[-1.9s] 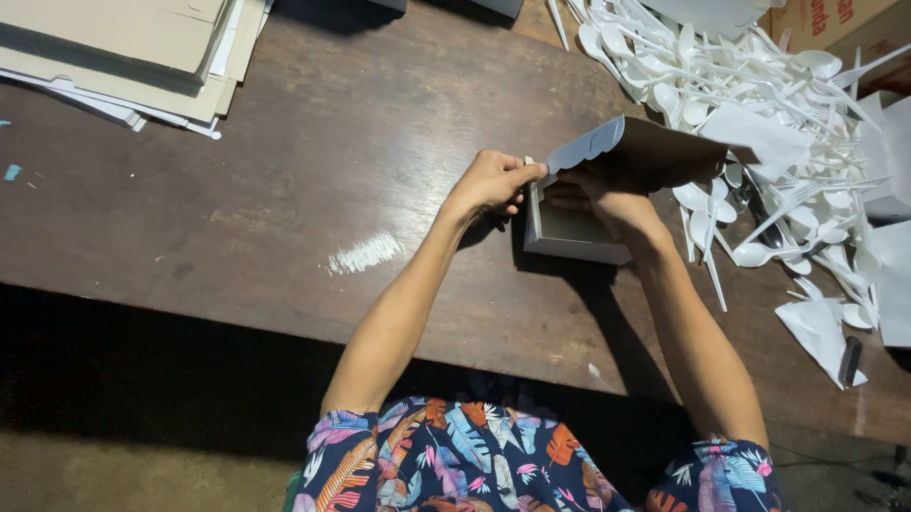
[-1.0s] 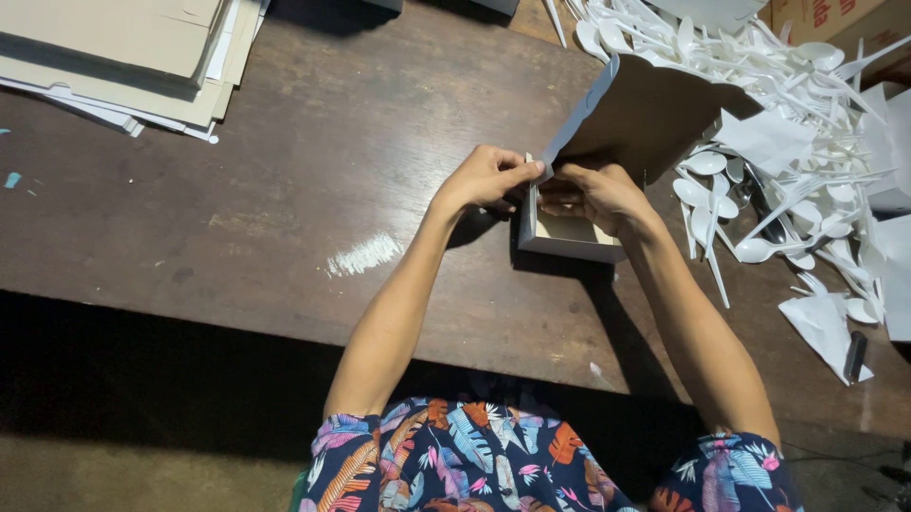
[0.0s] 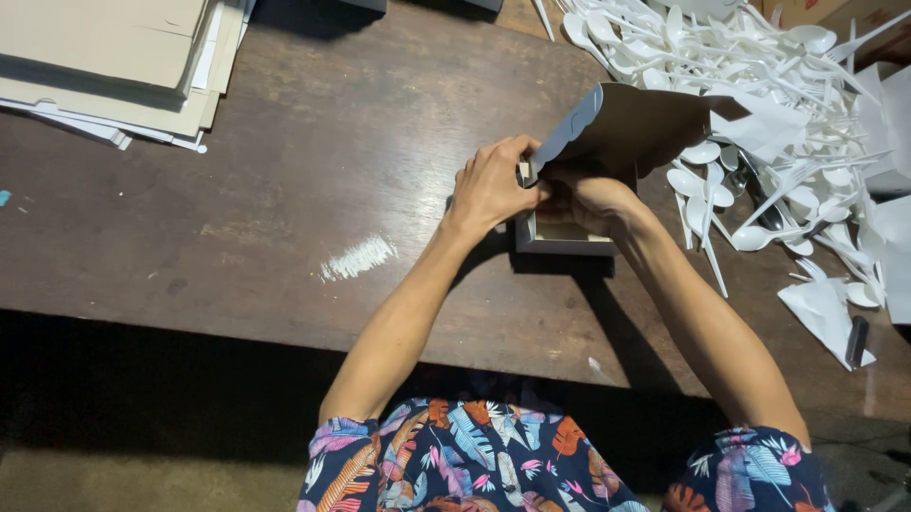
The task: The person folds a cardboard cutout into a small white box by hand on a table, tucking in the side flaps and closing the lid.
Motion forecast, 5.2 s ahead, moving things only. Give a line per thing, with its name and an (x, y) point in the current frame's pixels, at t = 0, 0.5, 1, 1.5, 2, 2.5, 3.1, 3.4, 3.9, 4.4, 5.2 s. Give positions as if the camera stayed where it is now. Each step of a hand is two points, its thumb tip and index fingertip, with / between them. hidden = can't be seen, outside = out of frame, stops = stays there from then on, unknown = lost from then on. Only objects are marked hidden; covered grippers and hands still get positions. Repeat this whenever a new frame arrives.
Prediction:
small white cardboard box: (591, 178) (578, 200) (574, 190) (586, 177) (576, 168) (595, 182) (572, 183) (571, 183) (574, 183) (576, 187) (574, 192)
left hand: (544, 194)/(542, 159) (527, 186)/(541, 157) (527, 156)/(540, 127) (536, 135)/(532, 123) (727, 198)/(687, 196) (700, 149)/(684, 144) (653, 180)/(661, 169) (652, 182)/(666, 171) (642, 185)/(650, 174) (662, 193)/(672, 185) (654, 189)/(653, 189)
right hand: (544, 169)/(536, 173) (546, 169)/(564, 171) (663, 239)/(706, 239) (665, 152)/(701, 129) (639, 176)/(664, 151) (661, 164)/(665, 156) (663, 168)/(660, 162) (660, 169)/(661, 161) (658, 169)/(663, 161) (655, 173)/(661, 166) (660, 177)/(669, 170)

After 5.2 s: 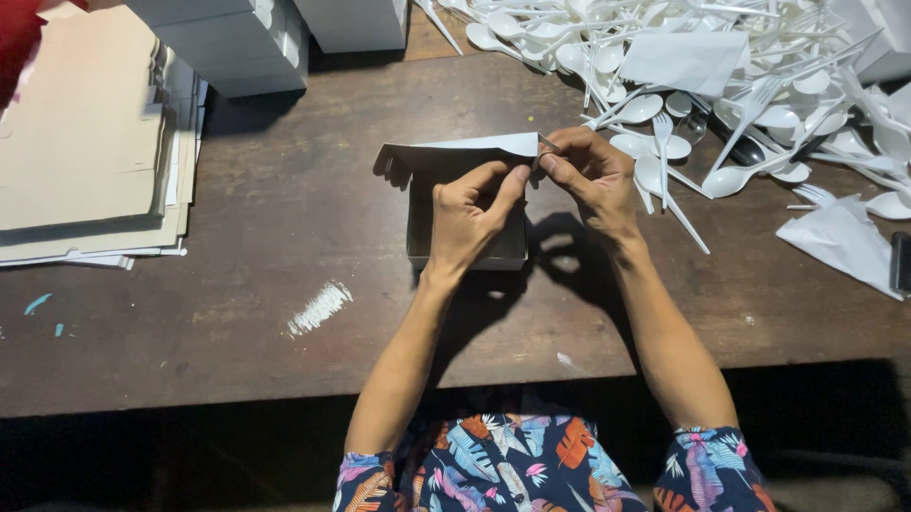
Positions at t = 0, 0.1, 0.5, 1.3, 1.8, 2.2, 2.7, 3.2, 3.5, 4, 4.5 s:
small white cardboard box: (460, 196) (460, 196) (457, 195) (451, 188) (463, 161) (460, 161) (459, 167) (487, 176) (493, 180) (516, 179) (509, 179)
left hand: (524, 173)/(526, 172) (520, 173)/(523, 173) (518, 177)/(517, 172) (513, 174)/(510, 167) (517, 174)/(514, 162) (530, 171)/(516, 164) (530, 172)/(522, 170) (517, 187)/(517, 159) (446, 148)/(399, 136) (463, 161)/(453, 135) (458, 157)/(454, 140)
right hand: (541, 157)/(548, 148) (538, 159)/(544, 149) (539, 166)/(543, 153) (535, 172)/(537, 158) (531, 173)/(541, 157) (532, 171)/(542, 154) (529, 176)/(545, 150) (542, 169)/(562, 135) (571, 148)/(585, 121) (517, 169)/(544, 160) (479, 138)/(479, 133)

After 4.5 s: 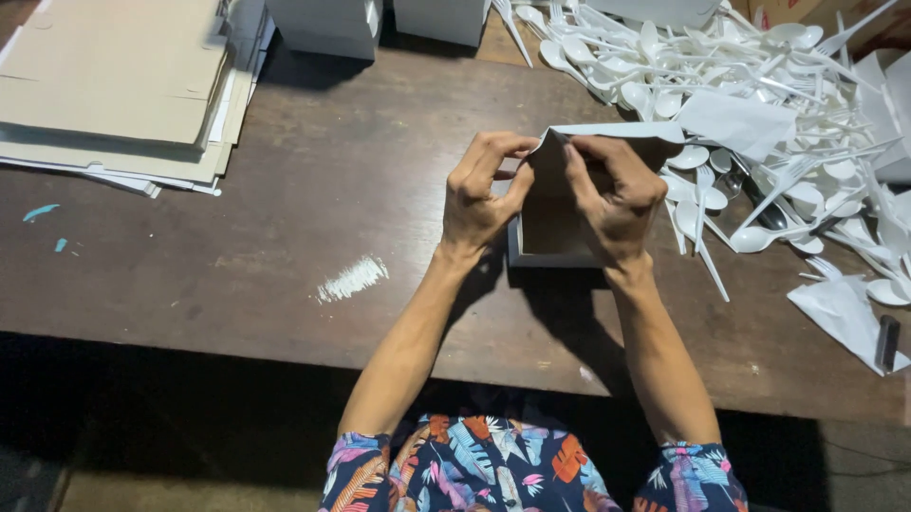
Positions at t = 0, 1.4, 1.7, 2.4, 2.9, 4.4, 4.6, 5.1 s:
left hand: (531, 161)/(536, 143) (557, 174)/(548, 161) (550, 171)/(549, 159) (555, 173)/(547, 162) (552, 173)/(542, 165) (549, 172)/(545, 164) (549, 173)/(551, 165) (550, 178)/(558, 150)
right hand: (562, 147)/(565, 142) (553, 169)/(555, 174) (554, 168)/(562, 165) (553, 173)/(564, 171) (550, 180)/(558, 175) (554, 180)/(561, 172) (554, 179)/(563, 168) (565, 170)/(568, 165)

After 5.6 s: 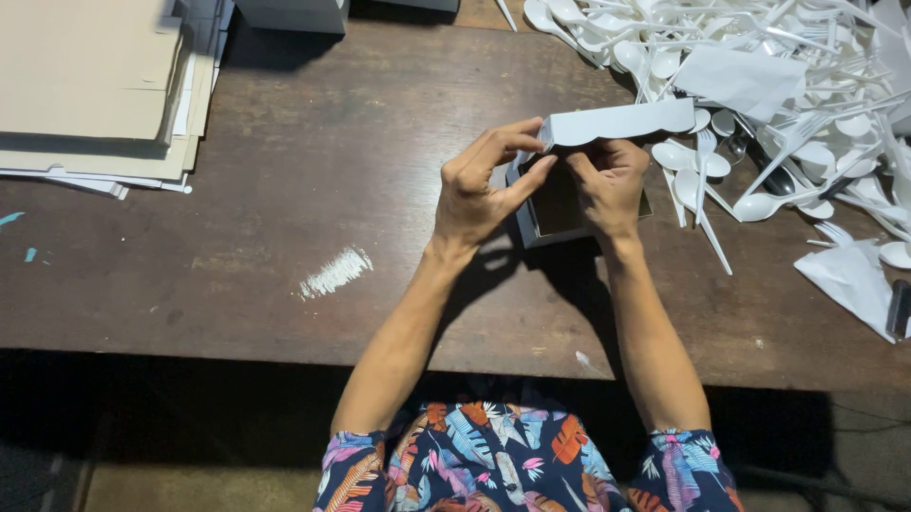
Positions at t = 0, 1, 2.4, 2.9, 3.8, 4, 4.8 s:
small white cardboard box: (592, 168) (578, 191) (571, 198) (568, 202) (540, 186) (539, 186) (551, 171)
left hand: (549, 159)/(543, 141) (514, 228)/(533, 191) (550, 261)/(558, 190) (540, 256)/(552, 185) (468, 148)/(477, 138) (467, 161)/(480, 138) (518, 211)/(493, 107)
right hand: (559, 139)/(562, 144) (641, 229)/(644, 196) (627, 249)/(633, 202) (610, 205)/(635, 156) (595, 133)/(567, 132) (571, 141)/(557, 128) (608, 122)/(573, 122)

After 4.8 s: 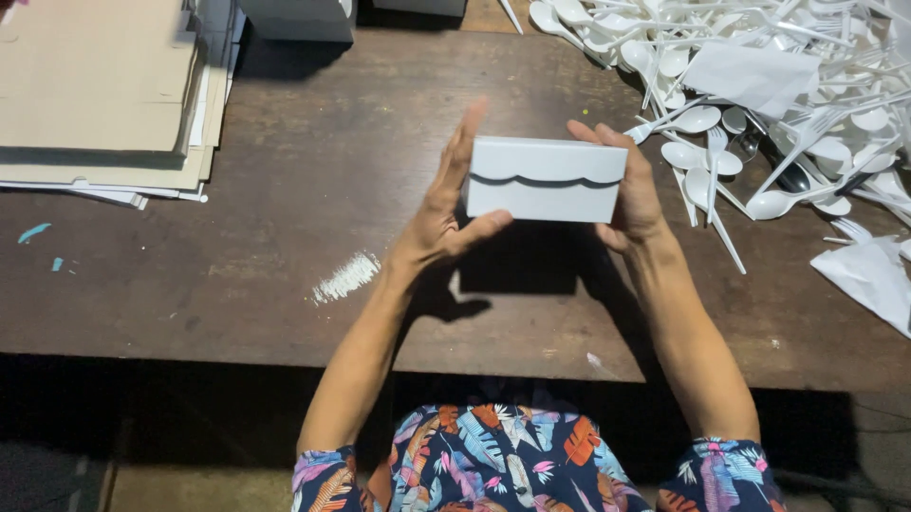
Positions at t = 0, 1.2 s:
small white cardboard box: (545, 179) (521, 155)
left hand: (511, 222)/(483, 119) (448, 196)/(430, 123)
right hand: (603, 128)/(570, 127) (579, 192)/(610, 110)

